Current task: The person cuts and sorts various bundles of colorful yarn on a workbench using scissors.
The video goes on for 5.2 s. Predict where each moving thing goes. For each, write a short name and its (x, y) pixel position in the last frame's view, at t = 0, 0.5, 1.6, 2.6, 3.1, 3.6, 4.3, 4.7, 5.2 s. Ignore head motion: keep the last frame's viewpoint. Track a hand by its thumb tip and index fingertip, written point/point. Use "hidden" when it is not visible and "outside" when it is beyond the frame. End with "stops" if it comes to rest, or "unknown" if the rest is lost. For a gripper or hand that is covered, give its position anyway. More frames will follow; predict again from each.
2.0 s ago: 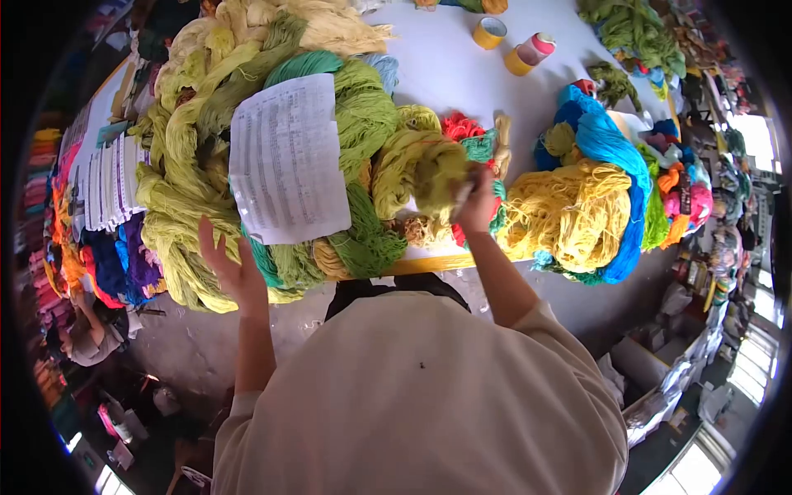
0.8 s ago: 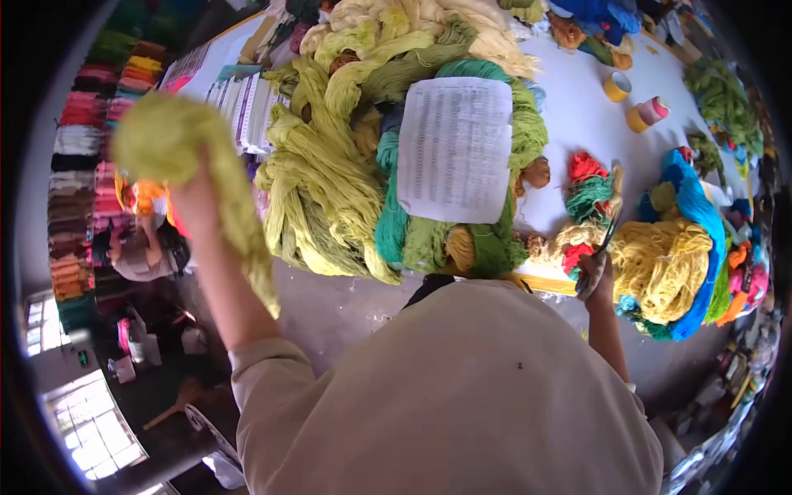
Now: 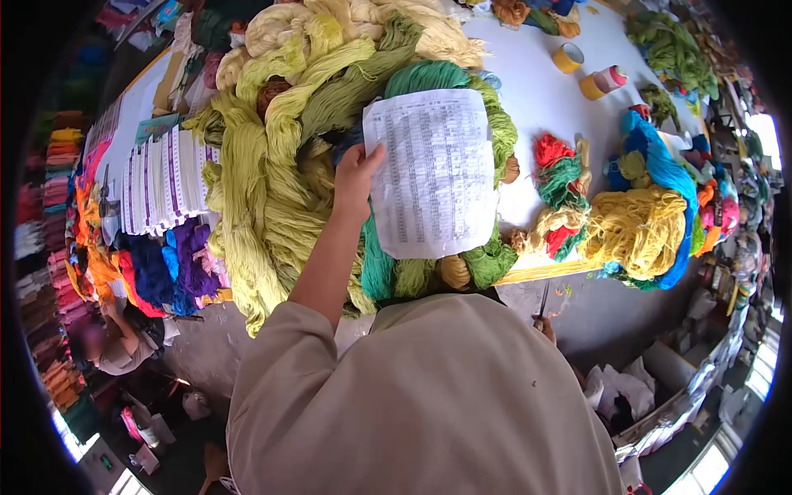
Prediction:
large scissors: (542, 317) (531, 305) (527, 298) (581, 249) (608, 256) (735, 232) (588, 245) (568, 301) (523, 298)
emerald green yarn skein: (561, 183) (561, 183) (561, 183) (561, 183) (575, 188) (655, 171) (156, 247) (253, 182) (250, 185)
left hand: (380, 147)/(380, 148) (390, 154)/(386, 150) (401, 155)/(396, 151) (387, 196)/(369, 179) (510, 241)/(503, 220) (660, 239)/(659, 199) (181, 245)/(178, 241) (291, 179)/(272, 156) (290, 179)/(272, 156)
right hand: (525, 327)/(533, 317) (522, 305)/(525, 310) (517, 301)/(520, 303) (583, 248)/(587, 240) (610, 249)/(613, 241) (735, 244)/(733, 201) (570, 250)/(571, 233) (550, 303)/(556, 292) (520, 292)/(515, 306)

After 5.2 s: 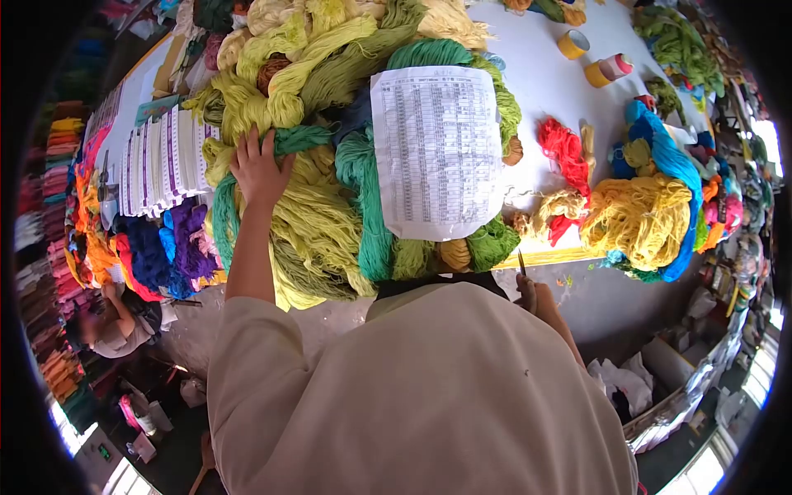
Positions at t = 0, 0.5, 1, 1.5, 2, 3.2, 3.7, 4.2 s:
large scissors: (525, 282) (528, 280) (528, 279) (530, 281) (543, 300) (583, 267) (574, 245) (555, 291)
red yarn skein: (566, 158) (566, 158) (566, 158) (566, 158) (566, 158) (530, 292) (204, 371) (279, 219)
left hand: (288, 154)/(270, 130) (289, 153)/(270, 129) (289, 153)/(270, 129) (290, 154)/(271, 129) (433, 169)/(425, 140) outside/(714, 377) (116, 404)/(111, 333) (254, 162)/(211, 164)
right hand: (522, 275)/(516, 291) (521, 269)/(522, 290) (521, 272)/(520, 290) (521, 278)/(523, 290) (539, 302)/(537, 303) (584, 270)/(582, 261) (575, 247)/(570, 244) (544, 293)/(549, 292)

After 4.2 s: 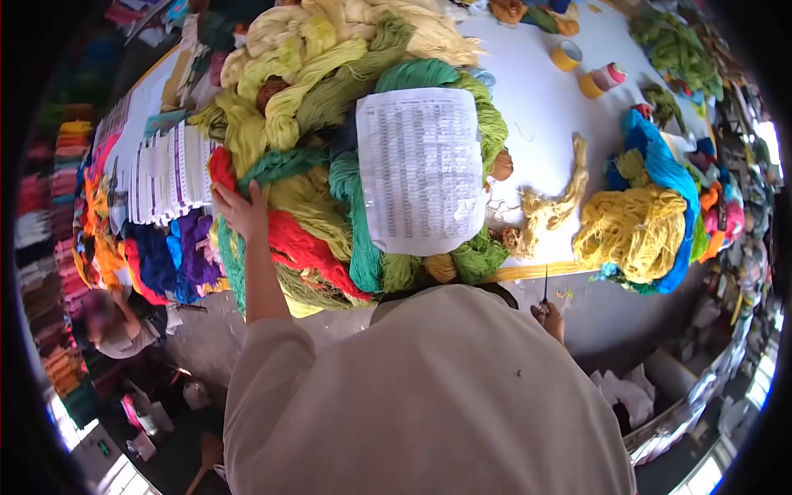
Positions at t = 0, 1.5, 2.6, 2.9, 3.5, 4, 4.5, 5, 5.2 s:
large scissors: (544, 304) (566, 242) stops
red yarn skein: (278, 233) (208, 97) stops
thin tan yarn skein: (553, 208) (549, 200) (251, 229) (289, 224) (307, 232) stops
large cream yarn bundle: (396, 27) (396, 27) (396, 27) (396, 27) (396, 27) (333, 28) (376, 24) (493, 52) (534, 74)
left hand: (254, 180)/(215, 181) (420, 295)/(397, 278) (187, 241)/(179, 236) (235, 229)/(217, 218) (275, 148)/(268, 129) (292, 148)/(290, 125) (289, 150)/(286, 129) stops
right hand: (532, 306)/(539, 305) (561, 178)/(569, 169) (320, 271)/(316, 234) (368, 259)/(362, 224) (458, 37)/(471, 13) (401, 23)/(400, 7) (464, 42)/(467, 27) (571, 106)/(579, 93) (593, 132)/(607, 126)

